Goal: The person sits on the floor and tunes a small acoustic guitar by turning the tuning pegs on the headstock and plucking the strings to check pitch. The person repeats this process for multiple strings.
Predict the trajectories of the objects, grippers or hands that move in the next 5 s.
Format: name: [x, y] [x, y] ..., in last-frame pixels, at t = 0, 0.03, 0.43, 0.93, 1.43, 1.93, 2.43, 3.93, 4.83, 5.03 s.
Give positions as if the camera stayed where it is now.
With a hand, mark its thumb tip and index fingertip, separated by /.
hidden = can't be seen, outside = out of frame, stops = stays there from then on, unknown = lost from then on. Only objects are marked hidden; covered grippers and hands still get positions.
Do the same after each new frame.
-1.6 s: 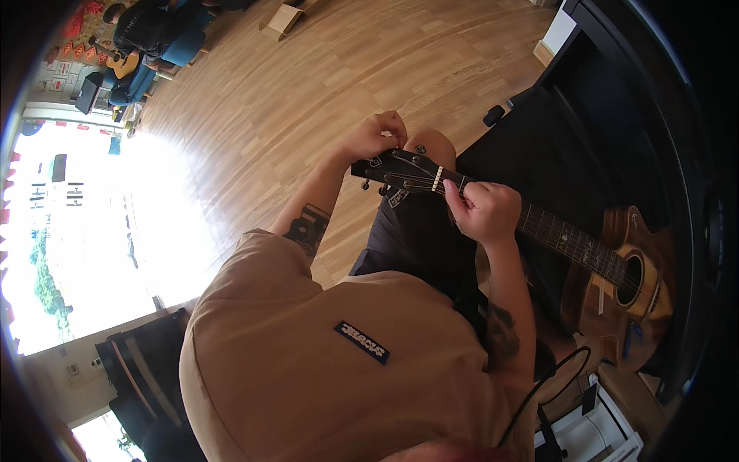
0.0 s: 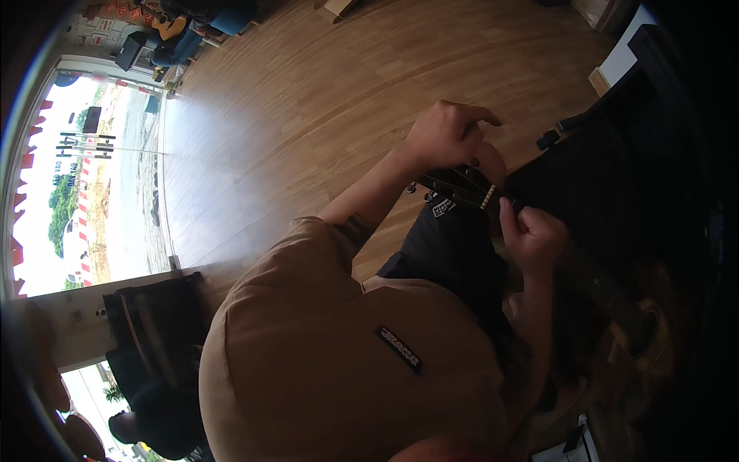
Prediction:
left hand: [473, 137]/[492, 129] [472, 138]/[486, 133] [448, 147]/[452, 151] [453, 152]/[451, 153] [456, 152]/[458, 151] [455, 120]/[474, 84] [451, 134]/[418, 43] [457, 128]/[464, 125] [446, 156]/[455, 157] [447, 155]/[456, 155]

